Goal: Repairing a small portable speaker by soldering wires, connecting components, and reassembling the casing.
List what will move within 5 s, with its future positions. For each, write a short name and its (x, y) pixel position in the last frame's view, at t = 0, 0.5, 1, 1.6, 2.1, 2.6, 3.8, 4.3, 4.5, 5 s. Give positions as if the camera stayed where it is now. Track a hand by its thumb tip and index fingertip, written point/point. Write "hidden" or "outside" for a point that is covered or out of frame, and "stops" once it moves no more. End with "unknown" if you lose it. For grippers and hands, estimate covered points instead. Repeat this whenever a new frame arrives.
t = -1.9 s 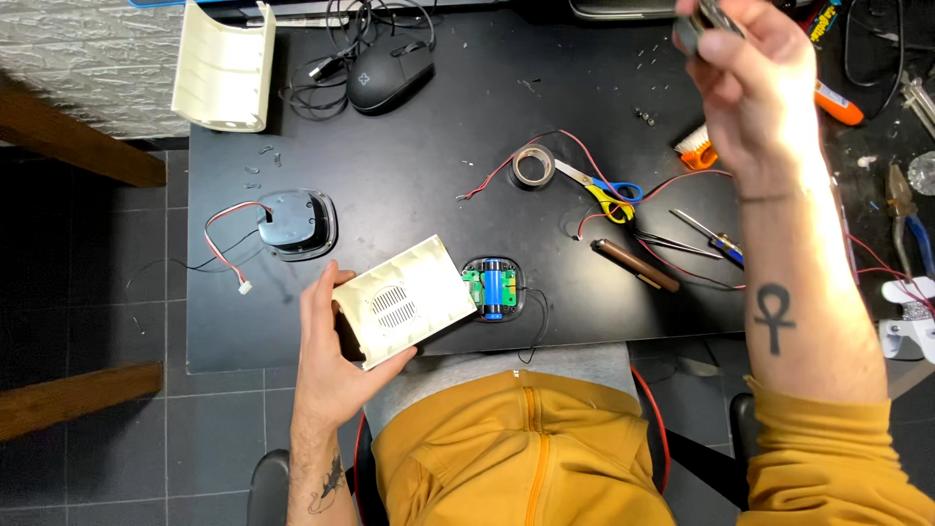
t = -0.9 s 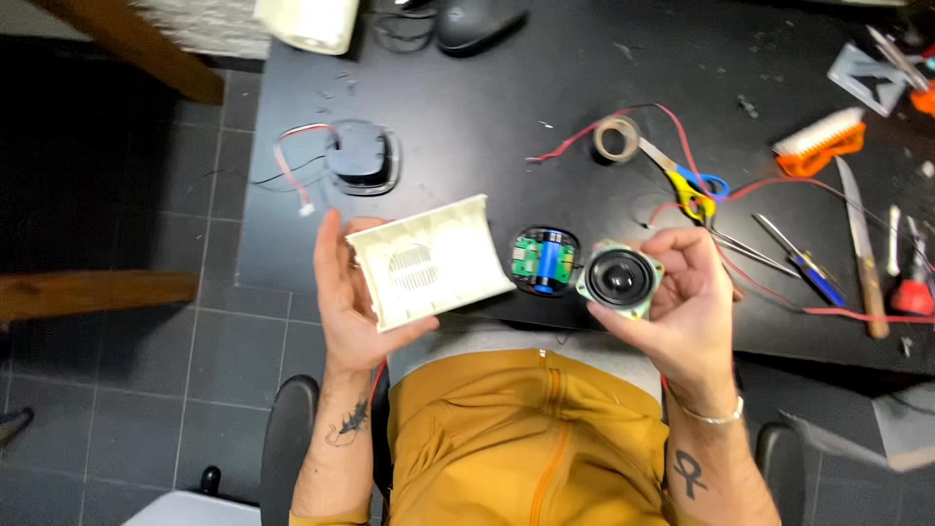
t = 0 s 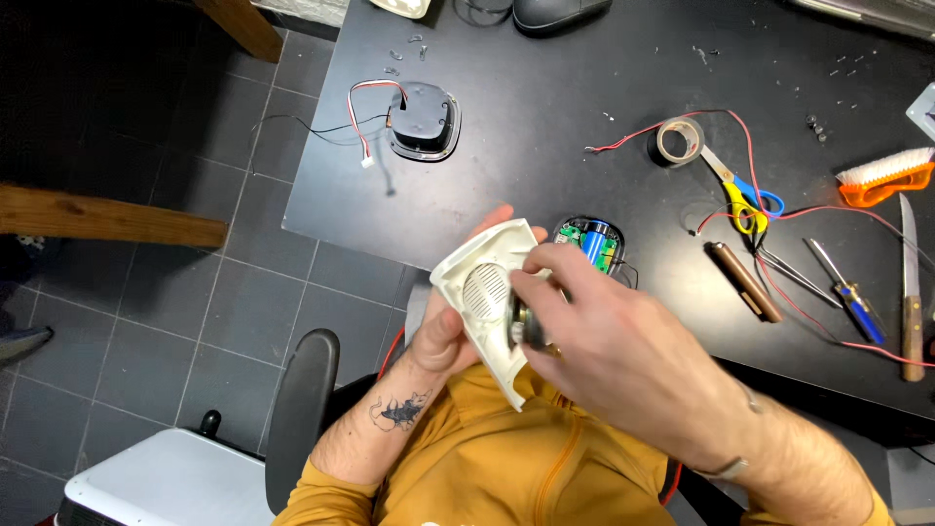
cream plastic casing half with speaker grille: (482, 300) (483, 306) (483, 308) (492, 313) (497, 315) (500, 316) stops
small speaker driver with square metal frame: (524, 321) (490, 301) (494, 301) (498, 298) (500, 296) (499, 298) (505, 301) stops
left hand: (453, 317)/(507, 210) (451, 297)/(517, 224) (451, 293)/(526, 235) (463, 301)/(525, 239) (463, 293)/(524, 239) (460, 291)/(525, 240) (469, 286)/(524, 232) stops
right hand: (531, 332)/(518, 281) (517, 297)/(497, 283) (495, 310)/(490, 277) (499, 310)/(491, 265) (500, 307)/(495, 270) (523, 302)/(492, 271) (504, 320)/(500, 273) (501, 311)/(512, 259) (528, 304)/(514, 265) (524, 308)/(507, 267)

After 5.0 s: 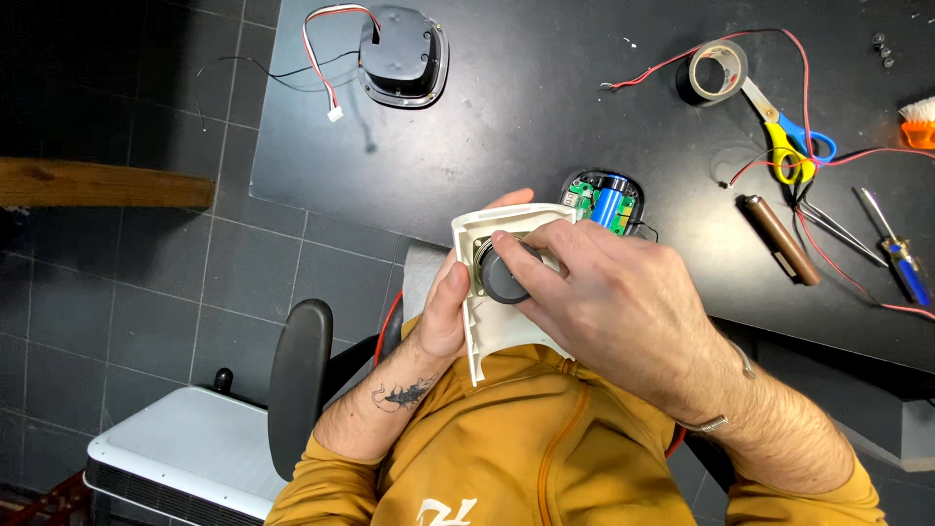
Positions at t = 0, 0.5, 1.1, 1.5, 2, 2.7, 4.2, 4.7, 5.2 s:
cream plastic casing half with speaker grille: (504, 292) (504, 294) (507, 295) (505, 297) (482, 266) (490, 264) (486, 274) (472, 253) (468, 208)
small speaker driver with square metal frame: (505, 270) (505, 273) (507, 274) (507, 275) (493, 249) (494, 247) (490, 255) (473, 235) (467, 185)
left hand: (464, 269)/(527, 196) (464, 270)/(530, 197) (468, 267)/(532, 201) (469, 274)/(534, 213) (493, 256)/(490, 186) (488, 251)/(476, 184) (494, 261)/(477, 195) (494, 253)/(479, 183) (473, 188)/(457, 128)
right hand: (526, 284)/(506, 239) (534, 275)/(506, 242) (533, 288)/(508, 239) (527, 282)/(506, 243) (512, 265)/(512, 198) (557, 310)/(566, 247) (558, 323)/(562, 265) (650, 295)/(661, 237) outside

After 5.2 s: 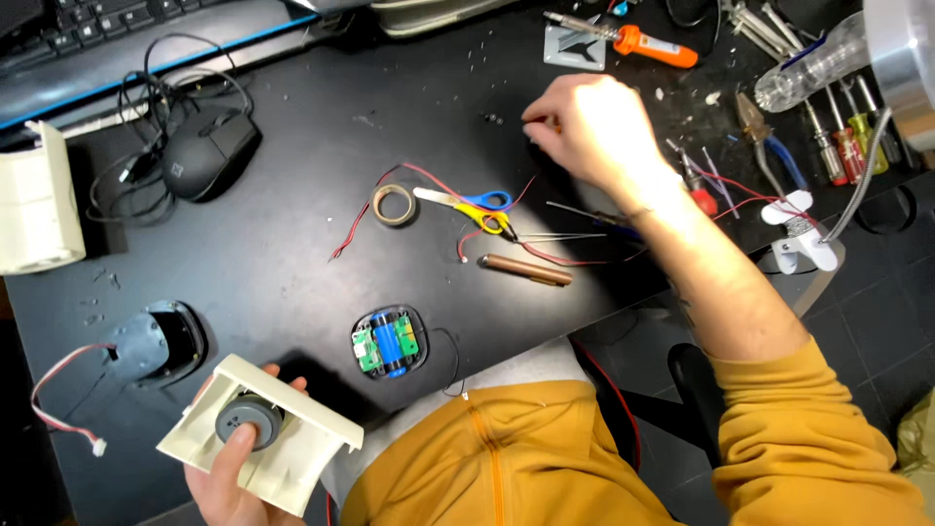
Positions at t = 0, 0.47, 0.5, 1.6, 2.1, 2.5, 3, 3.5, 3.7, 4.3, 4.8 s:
cream plastic casing half with speaker grille: (263, 435) (271, 424) (272, 423) (288, 401) (278, 399) stops
small speaker driver with square metal frame: (248, 421) (259, 411) (261, 409) (275, 386) stops
blue-handled screwdriver: (599, 219) (599, 219) (599, 219) (599, 219) (599, 219) (599, 219) (599, 219) (599, 219) (599, 219) (621, 166) (456, 432)
tiny black screw: hidden hidden hidden (451, 341) (411, 393) (401, 444) hidden hidden hidden hidden hidden
left hand: (244, 429)/(222, 376) (258, 415)/(231, 373) (258, 415)/(230, 374) (277, 395)/(212, 361) (259, 419)/(171, 400) (388, 469)/(396, 454) (397, 438)/(400, 429) (404, 438)/(401, 437) (395, 433)/(392, 437) (365, 435)/(354, 435) (370, 462)/(366, 467)
right hand: (534, 123)/(529, 115) (502, 120)/(505, 120) (502, 120)/(504, 121) (441, 338)/(455, 336) (407, 393)/(414, 386) (406, 457)/(418, 449) (428, 445)/(407, 432) (566, 257)/(561, 256) (617, 201)/(615, 185) (613, 180)/(607, 166) (440, 449)/(449, 419)

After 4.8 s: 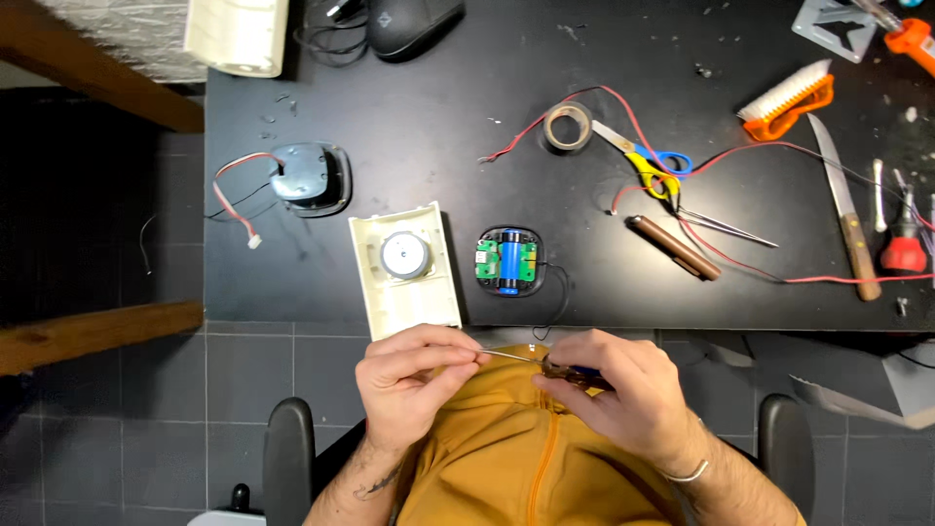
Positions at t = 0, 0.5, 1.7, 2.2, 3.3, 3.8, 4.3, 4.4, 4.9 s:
cream plastic casing half with speaker grille: (405, 270) (405, 270) (405, 270) (405, 270) (405, 271) (381, 263) stops
small speaker driver with square metal frame: (405, 254) (405, 254) (405, 254) (405, 254) (398, 251) (373, 251) (367, 268) (370, 270) (375, 273)
blue-handled screwdriver: (557, 370) (544, 369) (542, 379) (545, 359) (577, 312) (551, 319) (496, 311) (483, 308) (454, 274)
tiny black screw: hidden (471, 355) (471, 369) (472, 340) (517, 273) (483, 282) (417, 271) (403, 268) (388, 252)
left hand: (477, 358)/(474, 360) (471, 361)/(466, 360) (467, 368)/(464, 369) (454, 370)/(440, 330) (430, 257)/(349, 215) (401, 250)/(353, 226) (381, 270)/(332, 241) (384, 274)/(343, 245) (388, 277)/(338, 244)
right hand: (535, 378)/(557, 355) (530, 380)/(554, 369) (523, 390)/(546, 368) (529, 370)/(547, 349) (569, 317)/(578, 301) (540, 320)/(545, 305) (488, 310)/(500, 304) (481, 301)/(489, 297) (457, 273)/(456, 266)

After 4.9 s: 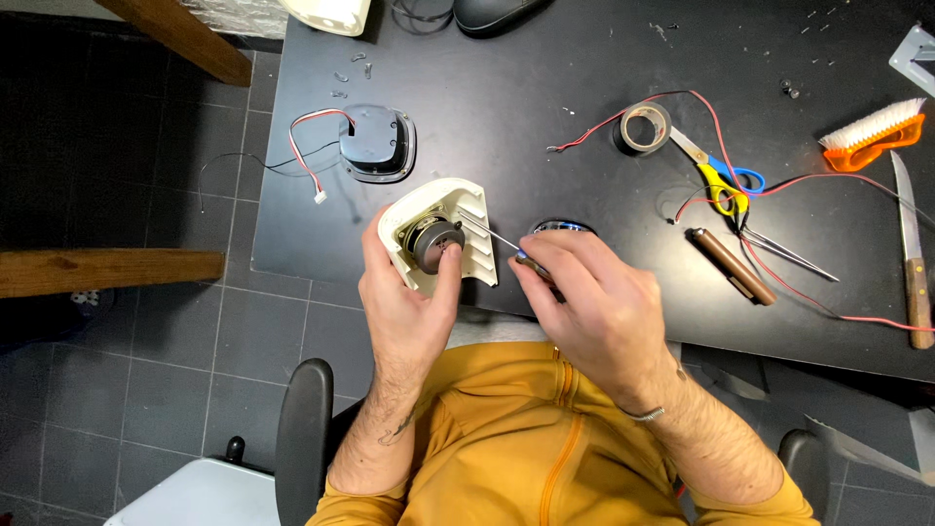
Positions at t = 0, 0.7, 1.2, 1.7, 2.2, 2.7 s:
cream plastic casing half with speaker grille: (440, 234) (439, 245) (438, 244) (448, 251) (435, 258) (435, 258)
blue-handled screwdriver: (523, 256) (495, 266) (529, 262) (862, 212) (824, 201) (832, 204)
left hand: (450, 250)/(404, 210) (458, 263)/(405, 212) (449, 248)/(381, 189) (451, 239)/(381, 175) (467, 146)/(445, 79) outside
right hand: (524, 255)/(526, 248) (480, 242)/(468, 243) (518, 240)/(504, 240) (851, 201)/(863, 198) (812, 195)/(822, 189) (815, 199)/(825, 189)

